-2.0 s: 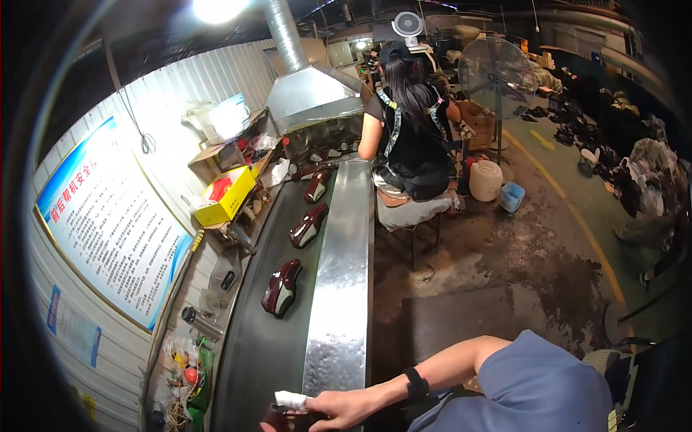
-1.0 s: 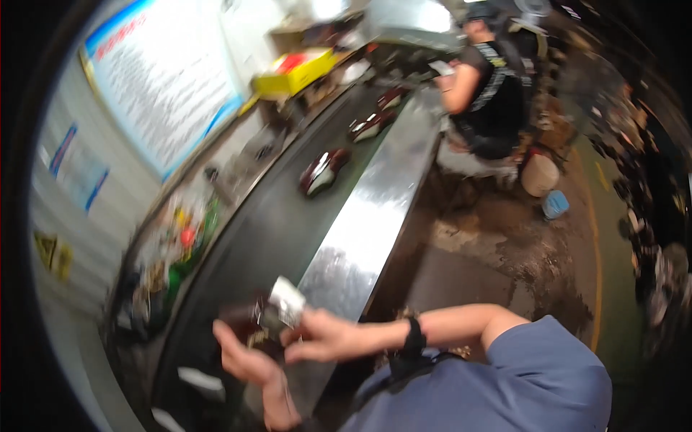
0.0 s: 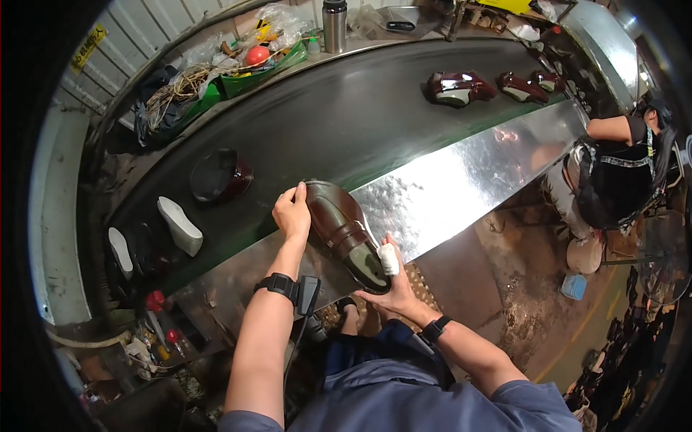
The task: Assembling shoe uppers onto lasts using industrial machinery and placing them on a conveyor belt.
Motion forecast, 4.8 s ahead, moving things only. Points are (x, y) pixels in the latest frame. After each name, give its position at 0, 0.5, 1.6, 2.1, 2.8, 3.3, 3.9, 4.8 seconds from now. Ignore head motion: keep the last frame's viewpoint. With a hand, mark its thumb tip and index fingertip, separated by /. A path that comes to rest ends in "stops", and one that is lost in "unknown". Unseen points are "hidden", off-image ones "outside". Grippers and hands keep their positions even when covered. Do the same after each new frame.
burgundy loafer on green last: (346, 235) (353, 261) (355, 294) (282, 430) outside outside outside outside
left hand: (302, 184)/(299, 190) (322, 221)/(303, 223) (285, 250)/(275, 251) (212, 388)/(207, 387) outside outside outside outside
right hand: (360, 288)/(382, 243) (383, 307)/(385, 269) (357, 274)/(358, 263) (274, 390)/(254, 368) outside outside outside outside

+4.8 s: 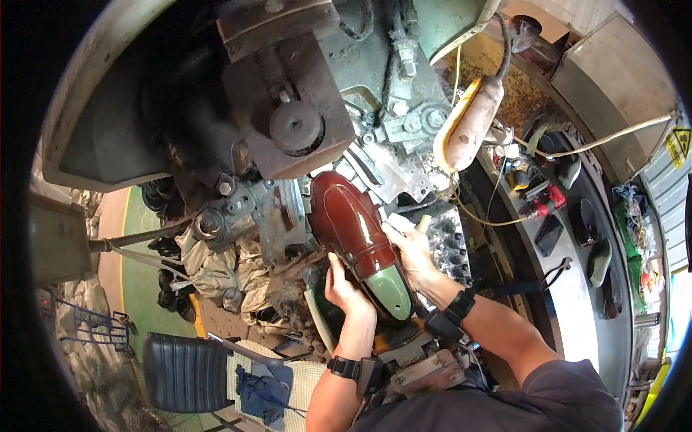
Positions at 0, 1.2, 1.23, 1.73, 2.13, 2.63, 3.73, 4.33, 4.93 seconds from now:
burgundy loafer on green last: (359, 243) (372, 249) (372, 249) (372, 249) (372, 249) (372, 249) hidden hidden hidden
burgundy loafer on green last: hidden (369, 337) (369, 337) (372, 327) (378, 335) (347, 372) (615, 400) stops
burgundy leather shoe upper: (611, 292) (611, 292) (611, 292) (611, 292) (611, 292) (611, 292) (611, 292) (625, 343) (622, 351)
left hand: (331, 254)/(342, 248) (300, 334)/(280, 322) (307, 332)/(288, 320) (361, 326)/(352, 319) (388, 349)/(377, 332) (277, 371)/(270, 341) (531, 321)/(528, 308) (605, 338)/(606, 325) (647, 343)/(638, 353)
right hand: (386, 226)/(381, 217) (458, 242)/(454, 242) (458, 242)/(454, 244) (423, 246)/(416, 246) (446, 269)/(442, 267) (425, 414)/(424, 377) (610, 366)/(602, 367) (622, 348)/(623, 344) (616, 380)/(614, 382)

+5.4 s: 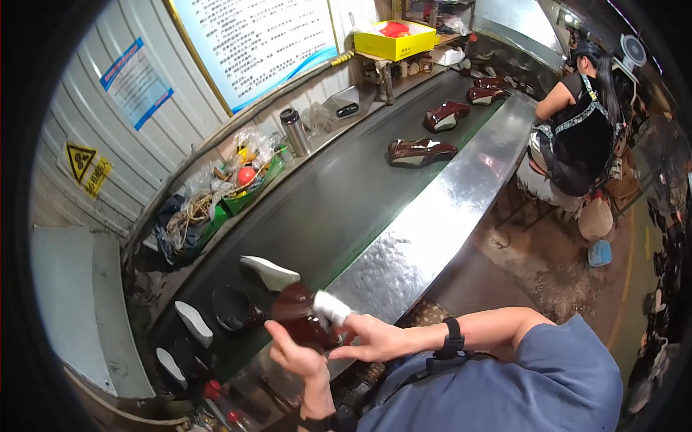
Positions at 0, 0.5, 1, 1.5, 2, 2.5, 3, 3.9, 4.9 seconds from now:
burgundy leather shoe upper: (305, 319) (388, 302) (392, 270) (383, 279) (351, 310) (373, 317) (349, 335) outside outside
pale green shoe last: (271, 273) (270, 275) (291, 278) (348, 312) (379, 327) (400, 331) (382, 347) outside outside
left hand: (269, 324)/(297, 310) (291, 269)/(258, 285) (297, 304)/(292, 282) (376, 323)/(377, 314) (317, 292)/(312, 294) (352, 297)/(334, 302) (314, 322)/(307, 325) unknown
right hand: (333, 349)/(335, 328) (420, 303)/(411, 293) (448, 271)/(435, 274) (430, 274)/(418, 272) (388, 352)/(379, 315) (414, 348)/(397, 317) (376, 340)/(367, 317) outside outside

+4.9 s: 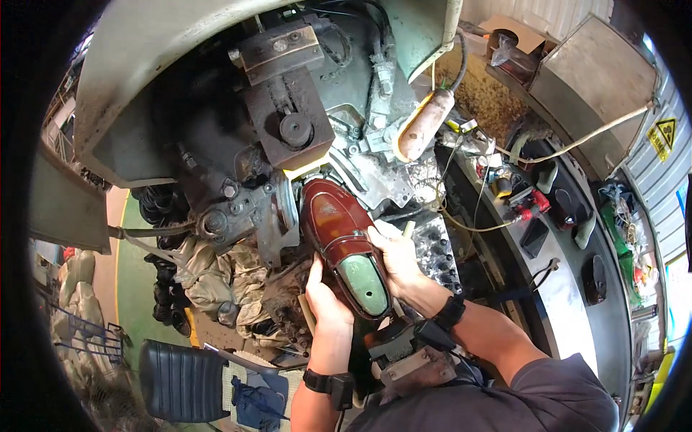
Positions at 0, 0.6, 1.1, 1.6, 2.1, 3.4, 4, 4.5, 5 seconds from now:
burgundy loafer on green last: hidden hidden hidden hidden hidden hidden hidden (486, 415) (601, 364)
burgundy leather shoe upper: (337, 229) (337, 225) (339, 230) (341, 231) (336, 230) (348, 239) stops
left hand: (315, 255)/(331, 243) (317, 258)/(330, 245) (318, 257)/(332, 244) (316, 256)/(333, 243) (313, 257)/(335, 249) (379, 328)/(378, 323) (370, 342)/(357, 327) (276, 304)/(298, 291) (532, 297)/(540, 303)
right hand: (372, 229)/(368, 224) (371, 231)/(366, 231) (370, 226)/(366, 223) (370, 231)/(363, 229) (374, 228)/(352, 240) (428, 246)/(424, 253) (447, 265)/(441, 259) (458, 421)/(474, 356) (575, 395)/(611, 340)

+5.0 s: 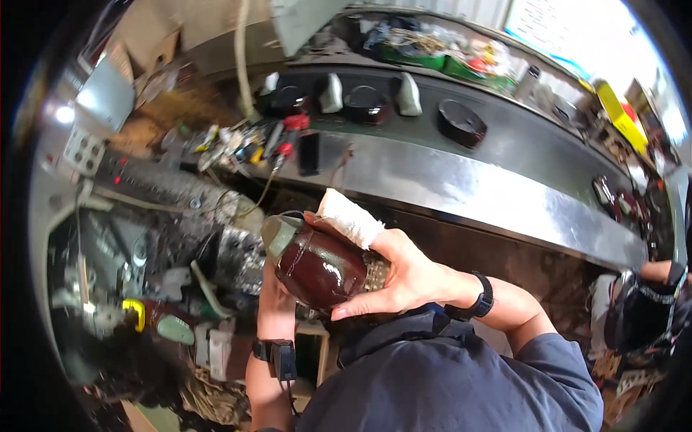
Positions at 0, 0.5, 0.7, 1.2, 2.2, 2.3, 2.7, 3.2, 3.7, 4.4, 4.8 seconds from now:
burgundy loafer on green last: (316, 265) (456, 178) (468, 184) (582, 167) stops
burgundy leather shoe upper: (462, 123) (462, 123) (462, 123) (462, 123) (524, 207) (518, 203) (530, 199) (516, 175) (511, 158) (503, 133) (473, 194)
pale green shoe last: (409, 95) (409, 95) (409, 95) (409, 95) (412, 98) (400, 93) (462, 143) (485, 160) stops
left hand: (284, 231)/(304, 225) (389, 163)/(399, 171) (427, 167)/(428, 175) (402, 194)/(396, 191) (414, 116)/(400, 100) (405, 113)/(394, 97) (444, 154)/(455, 137) (509, 180)/(513, 183) (510, 117)/(518, 133) (483, 113)/(497, 132) (464, 161)/(467, 170)
right hand: (343, 317)/(320, 217) (465, 191)/(467, 183) (498, 183)/(496, 185) (518, 149)/(519, 161) (518, 236)/(516, 233) (515, 234)/(512, 230) (527, 222)/(528, 220) (518, 199)/(518, 191) (511, 203)/(522, 171) (516, 148)/(510, 147) (474, 253)/(479, 245)

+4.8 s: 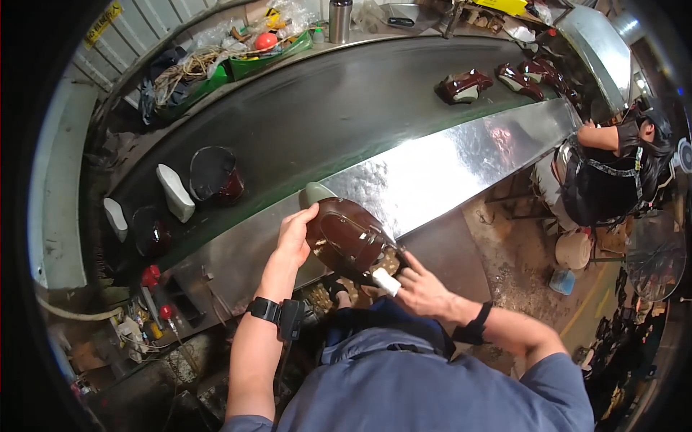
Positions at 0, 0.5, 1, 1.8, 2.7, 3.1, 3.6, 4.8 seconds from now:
burgundy leather shoe upper: (348, 240) (346, 212) (346, 232) outside outside outside stops
pale green shoe last: (318, 194) (370, 247) (377, 258) outside outside outside stops
left hand: (312, 199)/(323, 201) (315, 179)/(310, 183) (329, 205)/(314, 207) outside outside outside outside outside
right hand: (392, 295)/(391, 283) (369, 273)/(383, 229) (374, 279)/(377, 238) outside outside outside stops

